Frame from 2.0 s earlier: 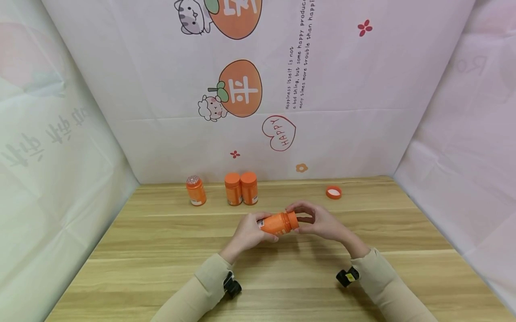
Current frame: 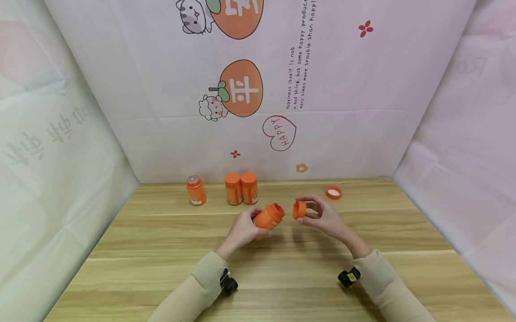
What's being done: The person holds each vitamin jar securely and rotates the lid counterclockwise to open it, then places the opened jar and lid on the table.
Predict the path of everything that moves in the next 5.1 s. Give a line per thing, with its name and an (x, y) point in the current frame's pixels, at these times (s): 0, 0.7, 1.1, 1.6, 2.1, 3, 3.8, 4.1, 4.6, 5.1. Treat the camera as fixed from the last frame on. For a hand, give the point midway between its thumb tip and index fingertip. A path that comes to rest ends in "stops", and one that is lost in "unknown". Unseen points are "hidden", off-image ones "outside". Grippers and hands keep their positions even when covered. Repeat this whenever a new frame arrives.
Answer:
orange vitamin jar: (268, 219) (258, 217) (250, 216) (244, 213) (233, 210) (215, 204) (204, 203) (201, 203) (198, 203) (195, 203)
orange lid with white liner: (300, 209) (303, 209) (305, 210) (310, 211) (315, 212) (326, 209) (330, 208) (333, 208) (336, 207) (338, 207)
left hand: (274, 222) (265, 220) (257, 218) (251, 214) (240, 212) (221, 205) (211, 203) (208, 204) (204, 204) (200, 203)
right hand: (303, 210) (308, 209) (310, 209) (313, 210) (316, 210) (328, 208) (332, 207) (335, 206) (338, 206) (340, 205)

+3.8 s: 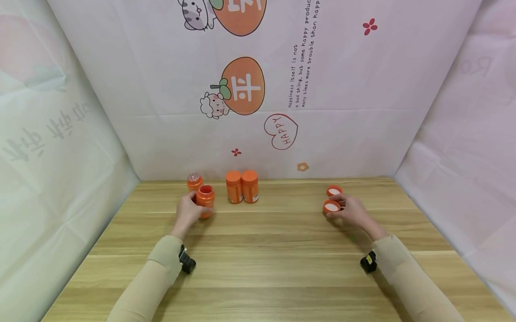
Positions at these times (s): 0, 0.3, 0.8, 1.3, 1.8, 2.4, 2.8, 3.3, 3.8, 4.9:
orange vitamin jar: (205, 201) (202, 201) (199, 201) (195, 201) (194, 201) stops
left hand: (212, 202) (209, 202) (205, 203) (201, 202) (199, 201) (197, 202) (196, 201) (196, 201) (196, 201) (192, 208)
right hand: (334, 206) (336, 206) (339, 205) (341, 205) (342, 205) (343, 205) (344, 205) (344, 204) (345, 204) (352, 207)

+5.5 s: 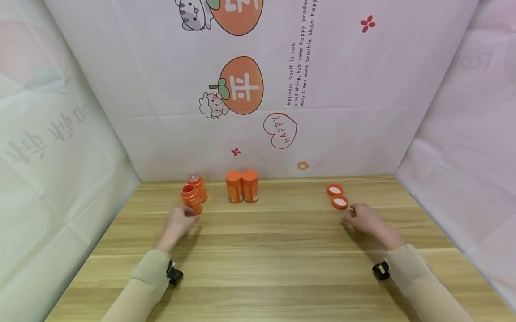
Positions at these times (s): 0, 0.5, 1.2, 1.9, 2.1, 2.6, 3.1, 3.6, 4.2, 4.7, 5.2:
left hand: (201, 215) (210, 214) (224, 211) (233, 204) (235, 202) (235, 198) (235, 194) (238, 192) stops
right hand: (352, 212) (344, 224) (327, 218) (315, 215) unknown

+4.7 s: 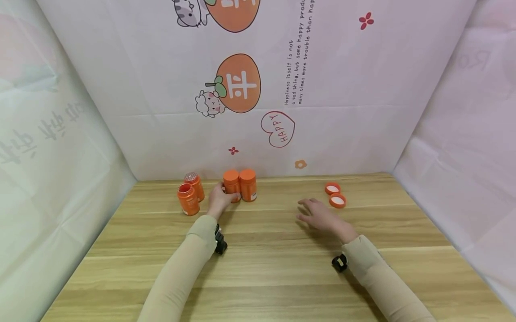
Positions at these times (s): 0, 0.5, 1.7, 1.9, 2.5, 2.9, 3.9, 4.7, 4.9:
orange vitamin jar: (231, 190) (232, 193) (242, 205) (243, 206) (249, 211) (253, 211) (259, 217) (264, 221) (264, 221)
orange screw lid: (231, 176) (230, 178) (247, 191) (250, 192) (258, 199) (265, 201) (273, 210) (278, 216) (279, 216)
left hand: (238, 189) (239, 192) (247, 205) (249, 206) (255, 212) (258, 215) (265, 221) (269, 224) (270, 224)
right hand: (303, 209) (302, 209) (292, 207) (291, 206) (288, 205) (285, 205) (278, 204) (276, 210) (278, 211)

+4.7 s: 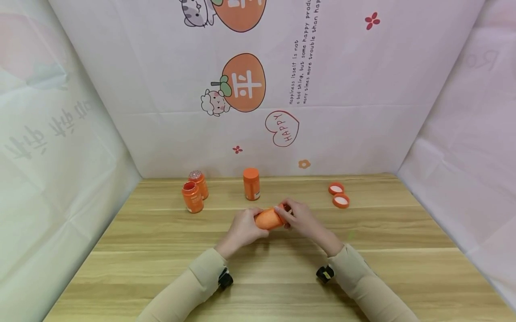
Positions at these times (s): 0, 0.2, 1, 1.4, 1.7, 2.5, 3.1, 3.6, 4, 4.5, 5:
right hand: (280, 209) (281, 210) (282, 214) (283, 215) (283, 215) (285, 209) (286, 207) (287, 211) (286, 213) (287, 216) (289, 218)

